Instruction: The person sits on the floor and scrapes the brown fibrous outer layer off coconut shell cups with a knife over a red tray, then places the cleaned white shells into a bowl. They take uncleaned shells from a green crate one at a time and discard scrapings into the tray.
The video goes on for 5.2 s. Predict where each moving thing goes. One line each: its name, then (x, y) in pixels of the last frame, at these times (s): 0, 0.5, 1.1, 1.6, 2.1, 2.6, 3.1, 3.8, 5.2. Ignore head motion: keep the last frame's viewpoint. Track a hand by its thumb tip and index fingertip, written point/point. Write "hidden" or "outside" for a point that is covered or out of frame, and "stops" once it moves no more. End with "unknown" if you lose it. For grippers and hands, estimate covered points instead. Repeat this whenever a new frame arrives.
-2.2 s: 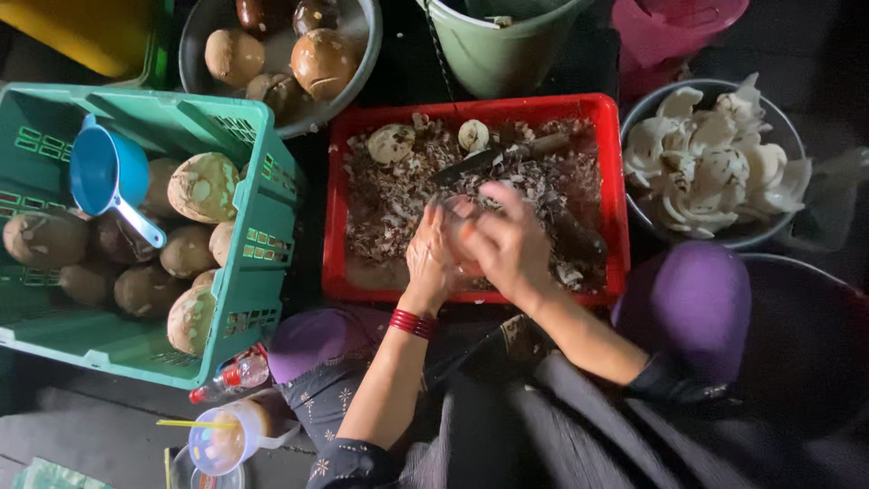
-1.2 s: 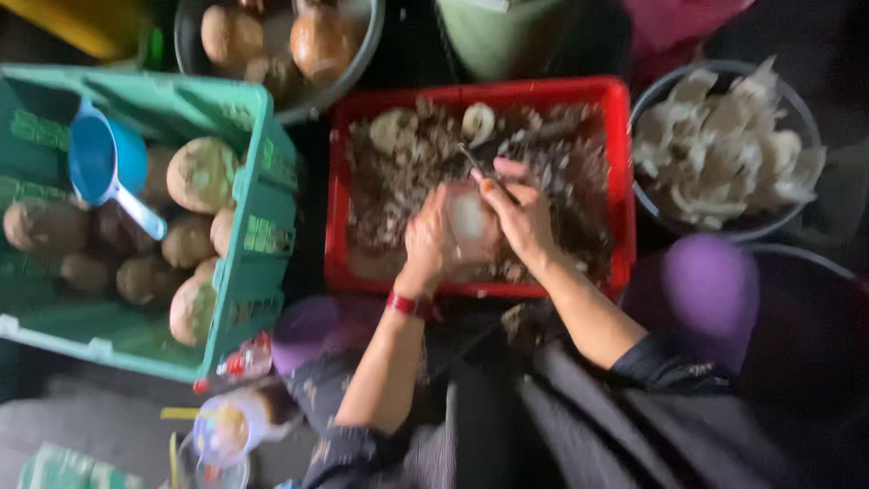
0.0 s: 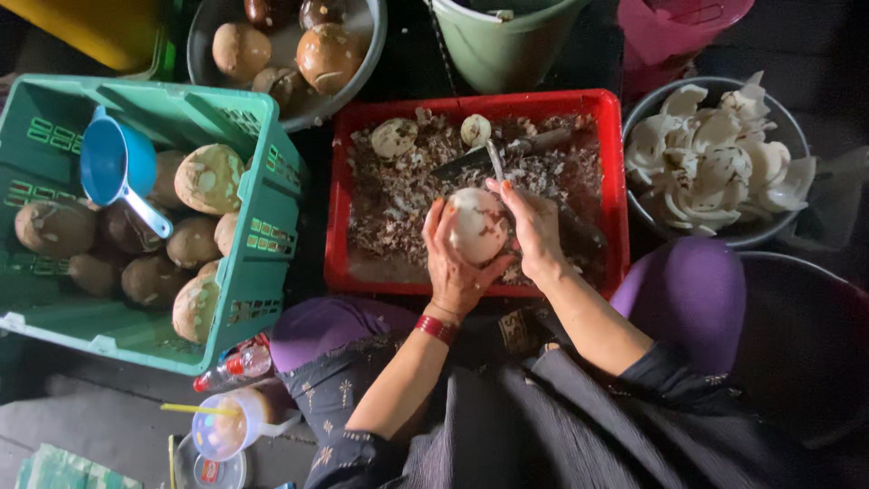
partly peeled coconut: (477, 225) (465, 234) (475, 231) (467, 231) (478, 234) (386, 109) (252, 15) outside (274, 12)
small metal peeler: (494, 162) (443, 228) (497, 171) (496, 206) (506, 166) (502, 171) (487, 174) stops
left hand: (512, 249)/(451, 207) (489, 231)/(469, 183) (500, 255)/(452, 199) (497, 246)/(463, 192) (493, 270)/(465, 203) (376, 116)/(362, 87) (188, 11)/outside outside (229, 6)/outside
right hand: (510, 191)/(495, 192) (469, 225)/(472, 207) (512, 190)/(498, 190) (477, 219)/(474, 205) (506, 192)/(502, 184) (513, 190)/(503, 186) (501, 195)/(492, 193) stops

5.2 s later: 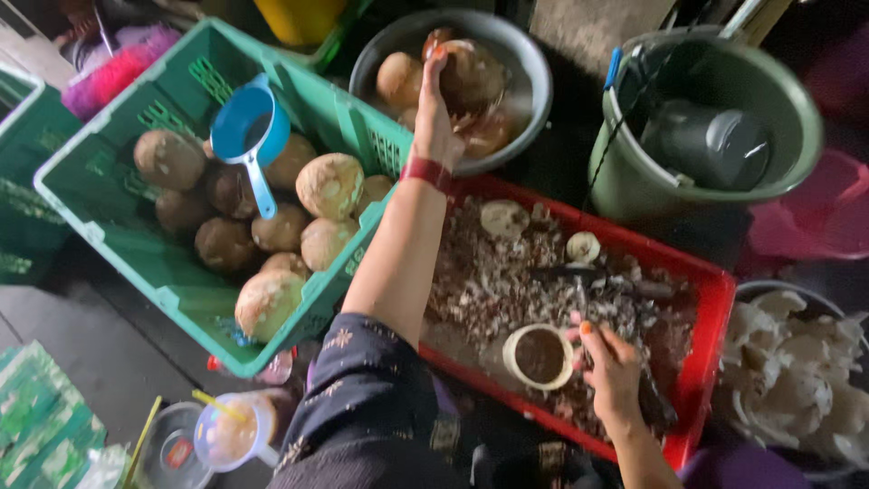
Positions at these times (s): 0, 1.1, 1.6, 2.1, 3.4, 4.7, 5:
partly peeled coconut: (466, 76) (492, 90) (561, 358) (553, 349) (557, 349) (556, 358) (550, 356)
small metal peeler: (581, 299) (586, 293) (599, 299) (590, 307) (577, 318) hidden (583, 327)
left hand: (435, 58)/(458, 51) (460, 76)/(496, 83) (566, 414)/(542, 309) (569, 389)/(530, 304) (566, 392)/(558, 314) (571, 383)/(563, 316) (575, 382)/(561, 314)
right hand: (587, 327)/(575, 318) (593, 323)/(580, 312) (600, 339)/(585, 326) (587, 351)/(575, 339) (570, 341)/(572, 334) (578, 339)/(580, 335) (568, 340)/(573, 327)

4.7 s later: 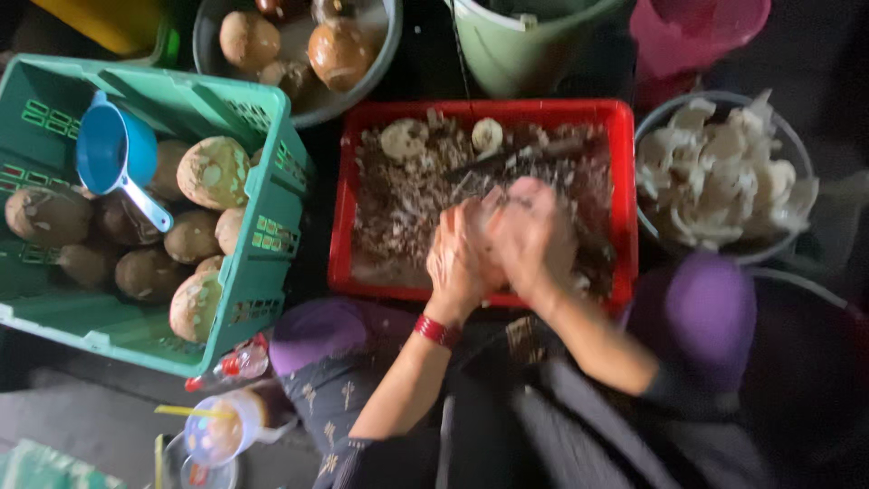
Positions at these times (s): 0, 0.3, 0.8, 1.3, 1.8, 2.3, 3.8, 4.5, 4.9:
small metal peeler: hidden (497, 201) (496, 176) (492, 177) (443, 241) (486, 230) (497, 170) (479, 179) (488, 212)
left hand: (509, 257)/(476, 199) (511, 254)/(474, 198) (510, 266)/(448, 218) (503, 260)/(469, 201) (494, 247)/(475, 197) (505, 248)/(473, 190) (502, 267)/(477, 200) (504, 259)/(478, 195) (505, 247)/(484, 193)
right hand: (494, 213)/(497, 209) (487, 218)/(489, 206) (513, 204)/(501, 197) (496, 214)/(487, 207) (481, 235)/(481, 217) (497, 233)/(495, 220) (502, 194)/(496, 195) (496, 207)/(491, 207) (493, 213)/(493, 210)

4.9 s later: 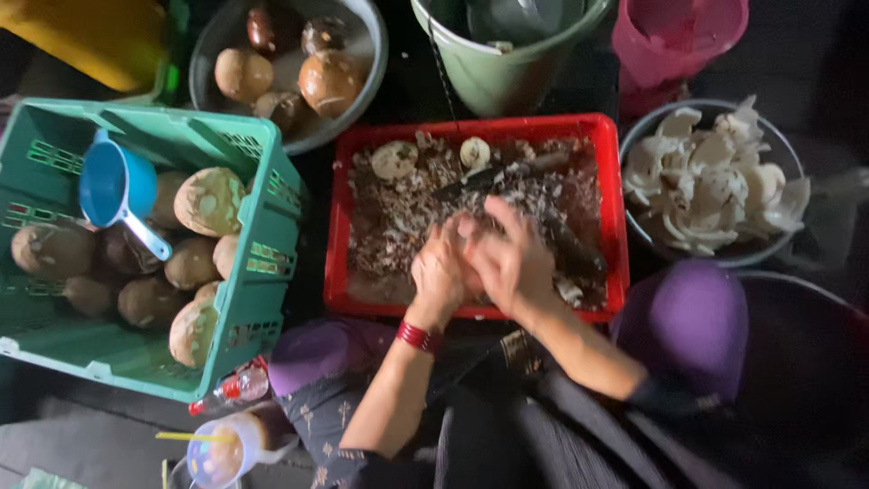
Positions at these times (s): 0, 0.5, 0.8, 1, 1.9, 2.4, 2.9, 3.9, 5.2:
small metal peeler: (478, 231) (469, 196) (467, 199) (460, 212) (473, 215) (491, 191) (445, 240) (469, 203) hidden
left hand: (496, 265)/(472, 213) (499, 281)/(468, 216) (498, 272)/(468, 208) (499, 274)/(470, 219) (499, 271)/(467, 213) (492, 273)/(461, 218) (478, 252)/(458, 209) (494, 267)/(462, 217) (498, 269)/(470, 219)
right hand: (483, 233)/(482, 229) (478, 219)/(472, 218) (482, 218)/(481, 214) (482, 216)/(479, 209) (481, 232)/(479, 227) (500, 223)/(494, 233) (477, 233)/(476, 226) (478, 226)/(473, 224) (480, 238)/(478, 233)

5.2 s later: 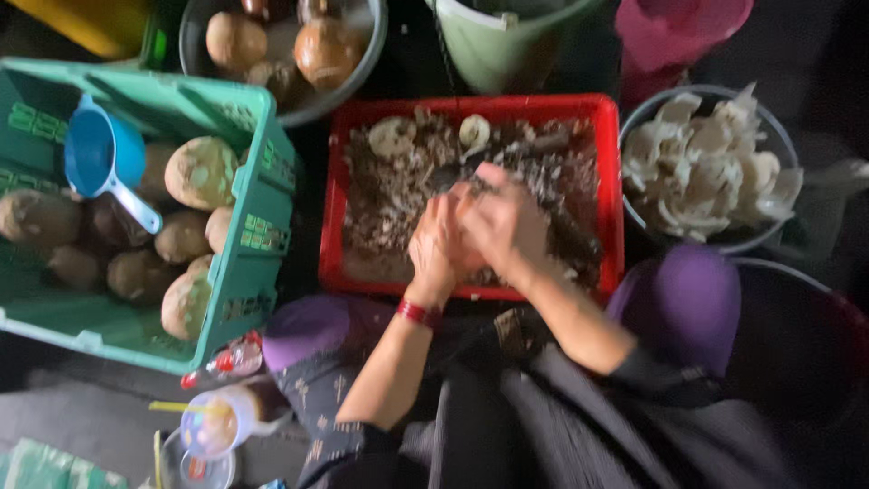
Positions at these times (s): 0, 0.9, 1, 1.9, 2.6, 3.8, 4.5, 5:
small metal peeler: hidden (437, 220) (466, 176) (451, 211) (464, 173) (485, 182) (464, 184) (491, 177)
left hand: (494, 248)/(468, 196) (490, 236)/(469, 192) (492, 239)/(469, 196) (495, 242)/(450, 189) (487, 254)/(459, 196) (482, 263)/(467, 198) (491, 250)/(454, 193) (484, 262)/(443, 194)
right hand: (476, 216)/(474, 212) (470, 218)/(471, 206) (476, 209)/(475, 208) (481, 218)/(477, 217) (471, 201)/(462, 198) (493, 193)/(486, 196) (478, 203)/(480, 201) (496, 203)/(491, 214)

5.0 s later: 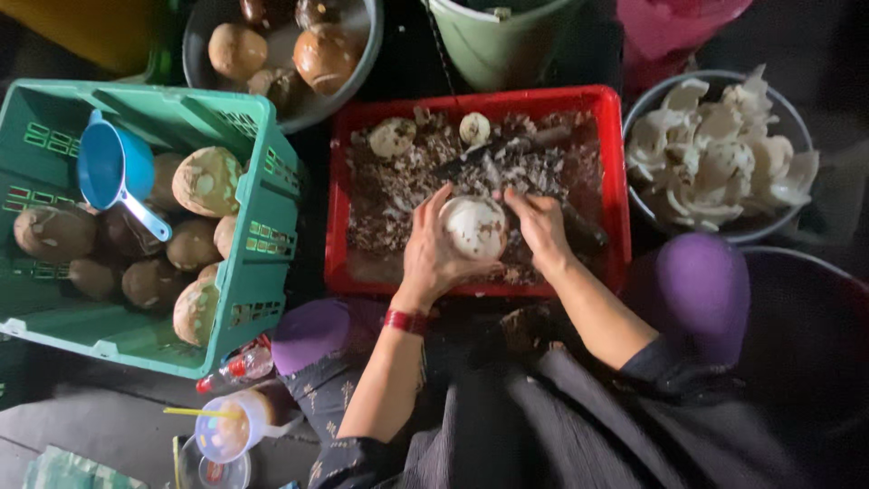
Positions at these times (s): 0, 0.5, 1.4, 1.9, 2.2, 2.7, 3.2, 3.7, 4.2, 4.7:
partly peeled coconut: (472, 228) (472, 233) (476, 229) (471, 223) (470, 233) (468, 225) (408, 201) (394, 206) (411, 206) (406, 199)
small metal peeler: (493, 174) (493, 171) (493, 166) (439, 216) (462, 198) (495, 172) (510, 150) (527, 153) hidden hidden
large knife with wooden handle: (502, 149) (502, 149) (502, 149) (502, 149) (502, 149) (502, 149) (502, 149) (502, 149) (430, 217) (439, 219)
left hand: (488, 259)/(444, 193) (497, 247)/(460, 196) (498, 252)/(456, 198) (488, 242)/(459, 195) (484, 243)/(459, 197) (495, 260)/(441, 193) (395, 209)/(394, 178) (364, 205)/(391, 183) (359, 203)/(404, 182) (356, 205)/(401, 182)
right hand: (498, 200)/(495, 211) (478, 215)/(479, 204) (480, 201)/(478, 204) (471, 218)/(479, 211) (473, 210)/(475, 207) (502, 197)/(498, 192) (520, 174)/(508, 166) (535, 156)/(527, 142) (465, 259)/(464, 253) (451, 253)/(451, 255)

